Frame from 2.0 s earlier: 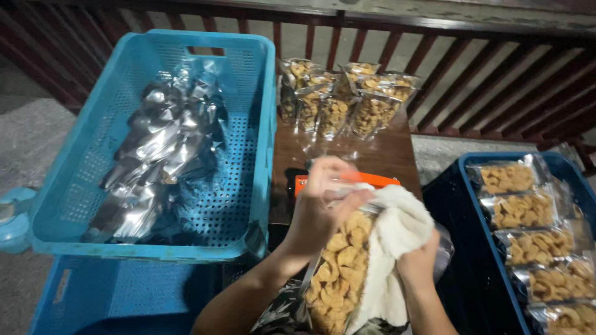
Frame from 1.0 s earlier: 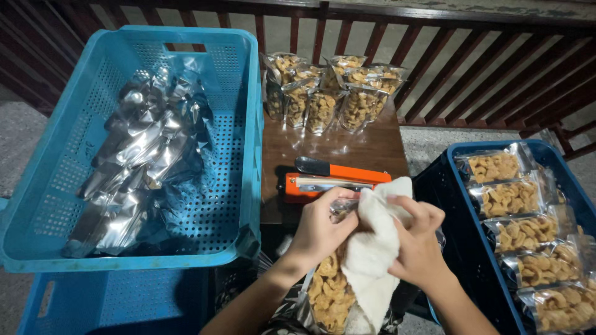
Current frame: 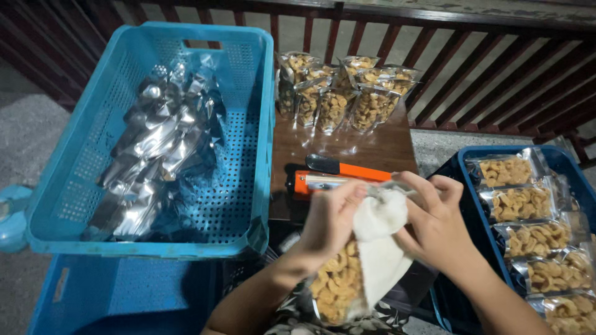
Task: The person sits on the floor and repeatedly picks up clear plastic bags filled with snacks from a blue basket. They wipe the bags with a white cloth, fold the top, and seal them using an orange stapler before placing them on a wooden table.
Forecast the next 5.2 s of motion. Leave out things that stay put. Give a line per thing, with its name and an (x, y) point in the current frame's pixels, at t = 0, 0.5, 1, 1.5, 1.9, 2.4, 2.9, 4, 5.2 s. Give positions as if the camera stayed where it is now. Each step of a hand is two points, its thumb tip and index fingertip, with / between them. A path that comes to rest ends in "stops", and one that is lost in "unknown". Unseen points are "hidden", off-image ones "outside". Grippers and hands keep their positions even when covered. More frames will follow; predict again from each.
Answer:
white cloth: (382, 237) (371, 213) (401, 201) (368, 227) (374, 218) (372, 230) (373, 226) (368, 176) (388, 231)
clear and silver snack bag: (337, 265) (336, 258) (343, 230) (330, 242) (331, 232) (329, 238) (354, 203) (352, 197) (352, 164)
left hand: (362, 188)/(372, 192) (359, 182)/(367, 180) (345, 186)/(345, 179) (342, 185)/(348, 177) (336, 183)/(341, 180) (335, 181)/(341, 179) (337, 142)/(338, 140) (348, 201)/(342, 165) (313, 152)/(328, 144)
right hand: (390, 224)/(388, 200) (376, 221)/(370, 196) (394, 203)/(404, 177) (363, 196)/(354, 173) (378, 212)/(377, 190) (379, 213)/(375, 191) (363, 224)/(368, 206) (346, 175)/(353, 158) (390, 208)/(385, 203)

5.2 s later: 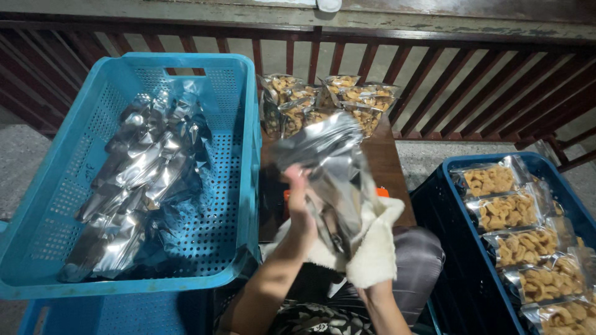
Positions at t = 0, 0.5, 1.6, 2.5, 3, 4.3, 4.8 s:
white cloth: (374, 244) (348, 222) (397, 228) (312, 168) (314, 168) (280, 242) (285, 206)
clear and silver snack bag: (331, 181) (335, 184) (354, 167) (284, 124) (272, 133) stops
left hand: (292, 171)/(308, 162) (296, 184)/(335, 164) (347, 141)/(352, 121) (278, 123)/(267, 111) (309, 143)/(308, 144) (198, 145)/(194, 141) (174, 171)/(166, 176)
right hand: (373, 221)/(368, 216) (335, 244)/(333, 218) (390, 195)/(401, 164) (283, 134)/(283, 122) (318, 120)/(314, 119) (283, 190)/(275, 179) (264, 213)/(264, 192)

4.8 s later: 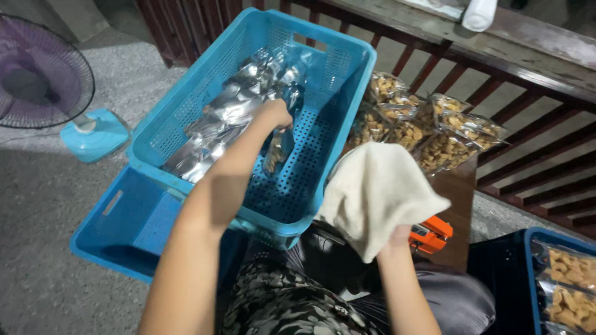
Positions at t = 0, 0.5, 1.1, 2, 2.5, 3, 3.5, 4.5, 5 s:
white cloth: (377, 195) (420, 198) (416, 268) (360, 220) (320, 221) (335, 225) (338, 228) (323, 242) (354, 224)
clear and silver snack bag: (278, 144) (333, 171) (364, 284) (309, 288) (296, 295) (301, 282) (304, 283) (300, 275) (308, 262)
left hand: (292, 127)/(283, 127) (435, 209)/(413, 199) (404, 216)/(399, 217) (315, 215)/(313, 206) (294, 227)/(302, 221) (293, 213)/(309, 211) (299, 215)/(314, 217) (295, 235)/(294, 228) (297, 212)/(295, 206)
right hand: (367, 191)/(373, 174) (397, 210)/(413, 192) (417, 254)/(431, 238) (342, 257)/(343, 223) (315, 239)/(295, 222) (324, 234)/(314, 208) (326, 236)/(318, 212) (315, 223)/(302, 201) (359, 229)/(351, 208)

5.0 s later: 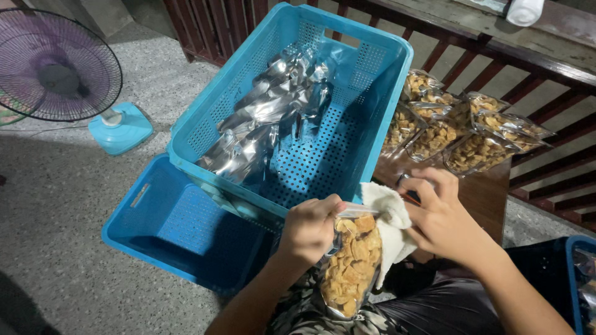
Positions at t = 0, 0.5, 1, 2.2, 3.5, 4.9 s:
white cloth: (391, 223) (382, 226) (430, 239) (321, 135) (340, 163) (376, 216)
clear and silver snack bag: (350, 261) (353, 265) (375, 248) (310, 210) (284, 147) (351, 173)
left hand: (341, 209)/(340, 203) (342, 208)/(344, 212) (359, 181)/(356, 184) (300, 197)/(305, 163) (270, 201)/(306, 164) (335, 205)/(345, 181)
right hand: (402, 230)/(394, 207) (392, 226)/(383, 203) (426, 231)/(422, 217) (321, 178)/(303, 179) (313, 222)/(322, 177) (362, 206)/(373, 164)

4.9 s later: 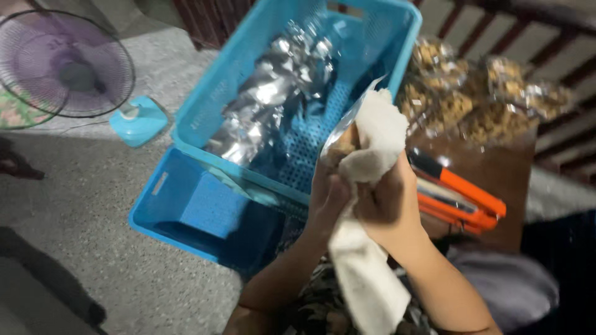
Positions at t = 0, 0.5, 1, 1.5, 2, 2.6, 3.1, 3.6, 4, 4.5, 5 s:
white cloth: (372, 186) (456, 223) (462, 250) (564, 236) (506, 162) (495, 162) (520, 169) (461, 160) (428, 157) (453, 154) (466, 223)
clear and silver snack bag: (346, 144) (435, 179) (459, 182) (543, 194) (481, 123) (449, 122) (440, 118) stops
clear and silver snack bag: hidden hidden hidden hidden hidden hidden hidden hidden (295, 106) (426, 85) (408, 233)
left hand: (335, 179)/(345, 155) (421, 192)/(443, 177) (461, 171)/(476, 165) (569, 168)/(573, 158) (489, 108)/(504, 97) (468, 113)/(458, 114) (520, 150)/(521, 138) (358, 85)/(342, 84) (313, 84)/(300, 85) (451, 95)/(440, 95) (424, 171)/(421, 147)
right hand: (358, 177)/(367, 132) (414, 233)/(449, 194) (446, 241)/(487, 210) (592, 215)/outside (522, 131)/(529, 121) (492, 127)/(500, 125) (545, 174)/(522, 147) (462, 125)/(446, 106) (431, 125)/(421, 108) (428, 130)/(421, 111) (455, 205)/(454, 192)

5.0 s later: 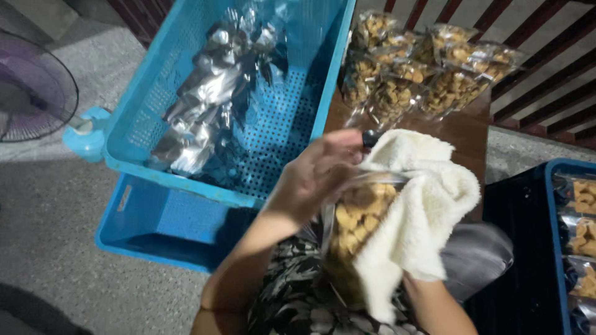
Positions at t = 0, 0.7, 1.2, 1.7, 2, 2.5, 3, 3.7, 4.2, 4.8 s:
white cloth: (419, 209) (364, 225) (380, 200) (378, 206) (345, 220) (344, 211) (343, 221) (368, 204) (367, 193) (372, 225)
clear and silver snack bag: (359, 233) (311, 230) (313, 239) (316, 241) (303, 259) (301, 263) (307, 256) (326, 247) (325, 251) (329, 241)
left hand: (351, 176)/(355, 145) (316, 177)/(313, 177) (330, 188)/(324, 179) (335, 188)/(326, 181) (326, 200)/(330, 183) (314, 198)/(321, 175) (320, 201)/(331, 182) (331, 206)/(338, 194) (339, 200)/(342, 194) (327, 201)/(332, 195)
right hand: (407, 193)/(405, 179) (363, 210)/(369, 199) (361, 224)/(383, 186) (362, 225)/(376, 193) (351, 205)/(351, 181) (343, 210)/(337, 190) (336, 223)/(336, 192) (370, 218)/(366, 199) (371, 220)/(367, 179) (381, 215)/(377, 204)

